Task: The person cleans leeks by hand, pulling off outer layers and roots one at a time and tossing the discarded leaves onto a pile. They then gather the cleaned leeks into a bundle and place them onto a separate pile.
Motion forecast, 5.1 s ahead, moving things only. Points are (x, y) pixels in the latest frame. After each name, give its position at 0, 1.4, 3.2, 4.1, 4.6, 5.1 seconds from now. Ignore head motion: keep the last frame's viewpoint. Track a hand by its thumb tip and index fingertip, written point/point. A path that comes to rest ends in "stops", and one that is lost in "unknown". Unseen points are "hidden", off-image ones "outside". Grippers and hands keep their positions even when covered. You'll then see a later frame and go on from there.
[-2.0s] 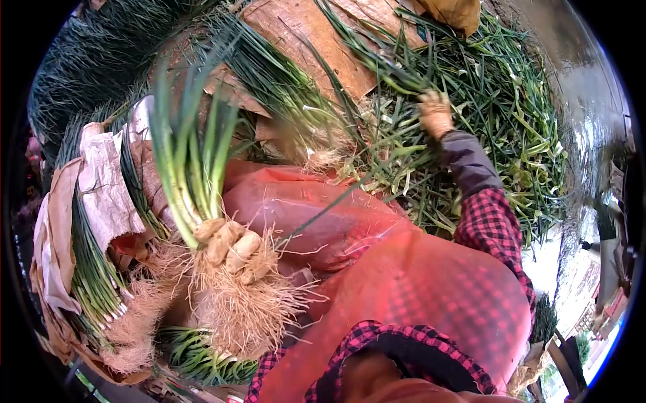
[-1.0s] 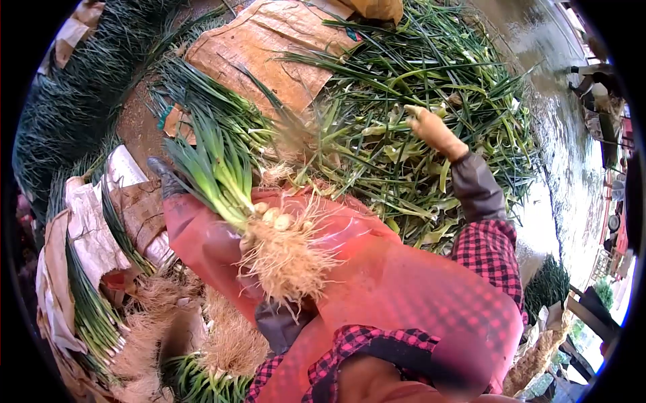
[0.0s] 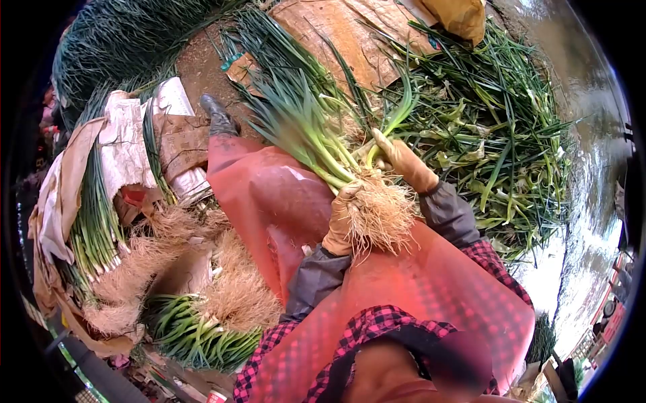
large bunch of cleaned leeks: (328, 161) (309, 223) (228, 321) (211, 313) (211, 313) hidden
white sack: hidden hidden (271, 394) (294, 354) (261, 385) (209, 351)
left hand: (354, 184)/(372, 175) (317, 321)/(326, 288) (234, 337)/(235, 320) (323, 347)/(319, 352) (274, 392)/(267, 400) (207, 355)/(200, 357)
right hand: (373, 153)/(366, 148) (451, 119)/(448, 109) (227, 356)/(194, 358) (191, 323)/(167, 325) (162, 274)/(149, 264) (379, 143)/(374, 124)

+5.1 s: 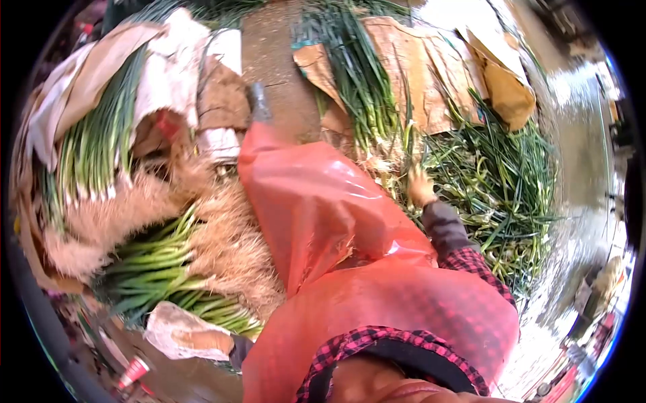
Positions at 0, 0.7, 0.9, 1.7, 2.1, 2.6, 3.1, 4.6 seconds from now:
small bunch of cleaned leeks: hidden (435, 154) (429, 166) (412, 155) (444, 175) (351, 109) (379, 169) (356, 138)
white sack: (182, 330) (199, 335) stops
left hand: (179, 335)/(167, 335) (431, 174)/(425, 171) (422, 197)/(421, 193) (392, 185)/(395, 183) (421, 186)/(425, 184) (351, 150)/(361, 136) (410, 200)/(406, 188) (373, 165)/(375, 153)
right hand: (412, 181)/(414, 164) (432, 161)/(425, 153) (426, 171)/(420, 169) (403, 181)/(403, 185) (429, 214)/(433, 210) (383, 115)/(392, 112) (408, 158)/(402, 157) (390, 129)/(396, 125)

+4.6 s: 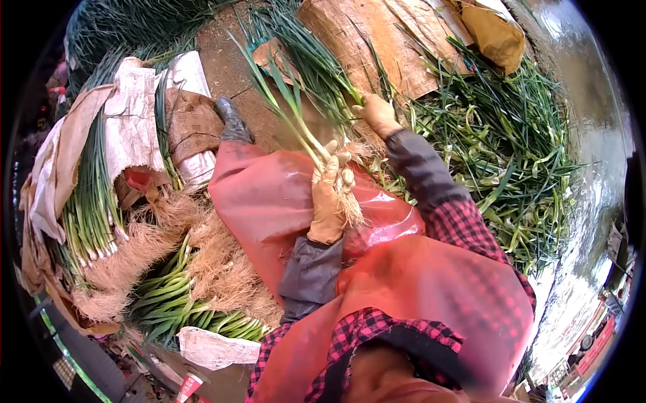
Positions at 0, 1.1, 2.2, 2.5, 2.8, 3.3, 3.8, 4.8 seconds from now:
small bunch of cleaned leeks: (306, 136) (346, 159) (332, 184) (214, 161) (326, 151) (349, 165) (349, 164) (347, 153)
left hand: (332, 161)/(334, 146) (366, 175)/(379, 177) (349, 221)/(362, 222) (243, 204)/(258, 197) (364, 170)/(360, 163) (384, 189)/(384, 183) (381, 187)/(382, 184) (387, 177)/(390, 169)
right hand: (362, 107)/(369, 100) (378, 173)/(380, 171) (339, 115)/(331, 118) (351, 88)/(362, 81) (375, 128)/(375, 129) (453, 155)/(460, 143) (392, 178)/(391, 179) (400, 136)/(389, 133)

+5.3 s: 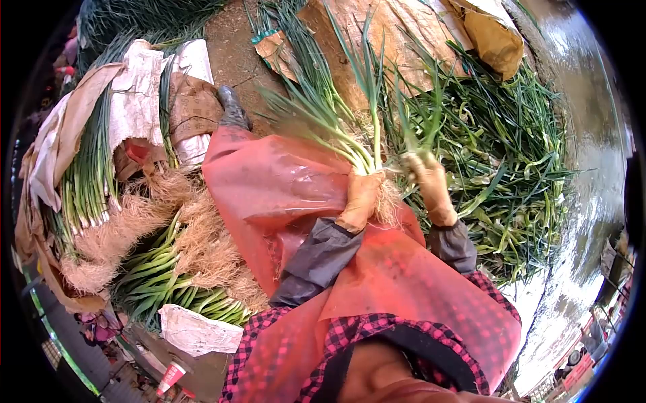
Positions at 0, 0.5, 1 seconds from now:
small bunch of cleaned leeks: (351, 146) (254, 127) (257, 133)
bunch of unpeeled leeks: (315, 71) (315, 71) (334, 54)
left hand: (379, 171)/(377, 163) (264, 141)/(271, 130) (276, 145)/(279, 133)
right hand: (410, 155)/(405, 156) (338, 127)/(359, 99) (372, 75)/(370, 61)

